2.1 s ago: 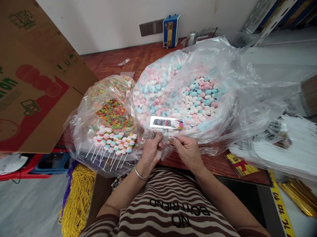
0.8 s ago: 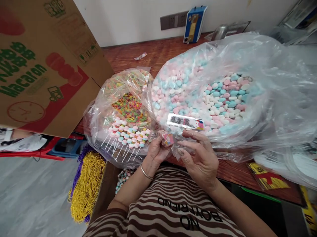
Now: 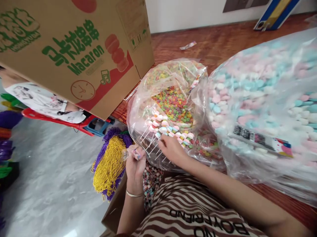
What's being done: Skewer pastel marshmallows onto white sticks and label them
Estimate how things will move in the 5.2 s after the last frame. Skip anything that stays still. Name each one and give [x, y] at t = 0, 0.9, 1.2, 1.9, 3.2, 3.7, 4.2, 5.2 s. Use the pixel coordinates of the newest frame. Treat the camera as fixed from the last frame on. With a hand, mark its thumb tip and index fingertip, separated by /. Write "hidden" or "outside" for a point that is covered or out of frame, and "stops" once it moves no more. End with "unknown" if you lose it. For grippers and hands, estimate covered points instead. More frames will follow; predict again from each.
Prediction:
clear printed candy wrapper: [133, 154] [178, 135] [187, 136] [205, 134] [231, 138] [231, 136] [230, 131] [240, 133]
marshmallow skewer with blue end: [164, 131] [213, 149] [223, 152] [229, 155] [242, 154] [247, 153] [248, 152] [248, 149]
left hand: [133, 146]/[132, 154] [183, 129]/[176, 136] [196, 133]/[185, 135] [222, 131]/[210, 131] [240, 130]/[239, 139] [238, 126]/[243, 141] [251, 130]/[244, 128] [264, 140]/[260, 148]
right hand: [160, 141]/[160, 145] [252, 175]/[234, 165] [273, 186]/[257, 172] [268, 183]/[265, 184] [263, 176]/[252, 185] [270, 177]/[256, 189] [264, 179]/[253, 179] [263, 173]/[249, 174]

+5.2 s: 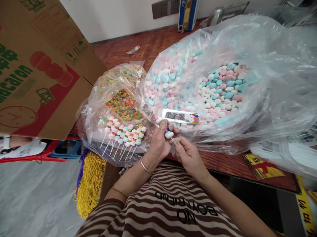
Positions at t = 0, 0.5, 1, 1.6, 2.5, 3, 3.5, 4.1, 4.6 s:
clear printed candy wrapper: [155, 118] [154, 119] [158, 120] [164, 116] [161, 118] [173, 111] [176, 118] [175, 118] [180, 121]
marshmallow skewer with blue end: [164, 128] [164, 128] [166, 128] [170, 124] [165, 126] [175, 121] [179, 125] [178, 125] [182, 126]
left hand: [167, 119]/[169, 125] [157, 109]/[158, 113] [165, 116]/[167, 116] [175, 121]/[178, 121] [169, 110]/[170, 116] [178, 132]/[178, 137] [184, 141]/[180, 145] [177, 135]/[176, 142] [183, 133]/[188, 134]
right hand: [174, 142]/[172, 146] [175, 145]/[175, 142] [176, 141]/[175, 146] [180, 140]/[178, 143] [178, 147]/[175, 148] [183, 144]/[180, 144] [187, 144]/[183, 143] [185, 147]/[181, 145] [190, 144]/[187, 143]

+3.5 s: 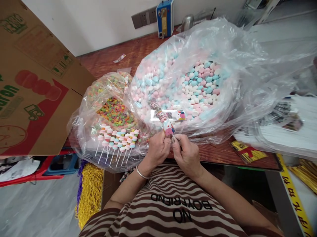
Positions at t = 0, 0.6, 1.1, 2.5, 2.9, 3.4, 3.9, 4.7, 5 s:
clear printed candy wrapper: [161, 117] [161, 118] [165, 120] [163, 126] [164, 126] [160, 124] [156, 123] [174, 130] [190, 133]
marshmallow skewer with blue end: [165, 123] [164, 123] [168, 124] [165, 128] [165, 128] [162, 126] [158, 125] [175, 132] [189, 134]
left hand: [172, 138]/[169, 142] [165, 133]/[165, 140] [167, 130]/[174, 130] [173, 136]/[176, 134] [174, 136]/[176, 136] [169, 135]/[173, 136] [168, 133]/[168, 130] [184, 145]/[181, 146] [186, 142]/[186, 147]
right hand: [174, 140]/[171, 140] [173, 143]/[170, 141] [176, 139]/[174, 139] [178, 143]/[176, 146] [174, 142]/[170, 143] [173, 145]/[171, 150] [175, 143]/[173, 148] [192, 150]/[190, 155] [214, 146]/[212, 148]

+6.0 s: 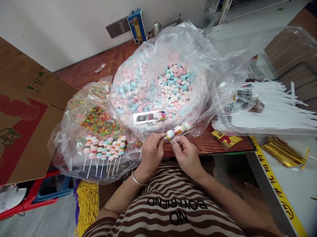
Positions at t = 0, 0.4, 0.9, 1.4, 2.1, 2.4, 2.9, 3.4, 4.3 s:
clear printed candy wrapper: [179, 130] [173, 121] [171, 124] [168, 139] [99, 166] hidden hidden hidden hidden
marshmallow skewer with blue end: [177, 131] [172, 124] [170, 125] [169, 138] [100, 164] hidden hidden hidden hidden
gold twist tie: [168, 140] [166, 134] [166, 133] [177, 130] [106, 152] hidden hidden hidden hidden
left hand: [163, 138]/[167, 136] [168, 135]/[165, 138] [166, 135]/[167, 133] [161, 151]/[172, 150] unknown
right hand: [172, 141]/[172, 145] [171, 136]/[170, 136] [171, 134]/[170, 140] [174, 137]/[174, 141] [106, 163]/[104, 164] [120, 193]/[120, 196] [160, 116]/[161, 109] [161, 105]/[158, 105] [155, 116]/[162, 126]

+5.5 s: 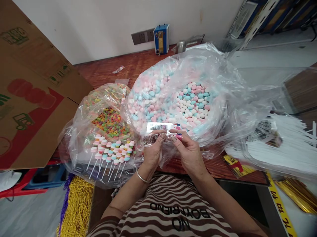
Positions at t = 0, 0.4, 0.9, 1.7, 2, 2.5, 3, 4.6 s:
clear printed candy wrapper: [161, 138] [162, 137] [157, 140] [149, 141] [145, 141] [39, 199] [46, 194] [108, 152]
marshmallow skewer with pink end: hidden hidden hidden hidden hidden hidden [91, 155] [134, 151]
left hand: [165, 134]/[162, 135] [167, 135]/[162, 135] [158, 131]/[155, 137] [149, 131]/[149, 135] [144, 130]/[145, 137] [49, 189]/[57, 189] [49, 189]/[59, 188] [112, 140]/[111, 145]
right hand: [172, 138]/[169, 138] [174, 138]/[170, 140] [166, 150]/[163, 142] [154, 150]/[152, 143] [154, 152]/[151, 146] [96, 165]/[97, 167] [90, 161]/[96, 157] [165, 158]/[158, 156]

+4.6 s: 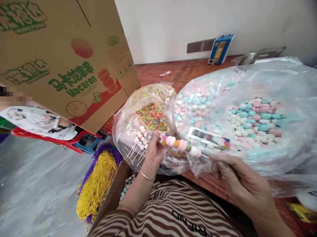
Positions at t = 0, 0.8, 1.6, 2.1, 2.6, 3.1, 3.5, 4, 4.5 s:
clear printed candy wrapper: [156, 138] [163, 137] [175, 134] [183, 132] [184, 131] [191, 132] [189, 131] [197, 131] [194, 132]
marshmallow skewer with pink end: [182, 145] [192, 147] [199, 147] [193, 147] [195, 145] [201, 144] [199, 145] [206, 145] [202, 147]
left hand: [157, 130]/[156, 134] [168, 130]/[165, 136] [180, 128]/[178, 131] [191, 125]/[187, 135] [193, 129]/[193, 133] [204, 134]/[205, 141] [193, 122]/[191, 120] [204, 128]/[208, 135] [201, 123]/[203, 126]
right hand: [219, 165]/[210, 160] [228, 174]/[219, 168] [230, 168]/[219, 161] [208, 172]/[202, 164] [211, 163]/[204, 172] [215, 161]/[209, 166] [213, 163]/[209, 168] [217, 164]/[210, 166] [211, 168]/[206, 163]

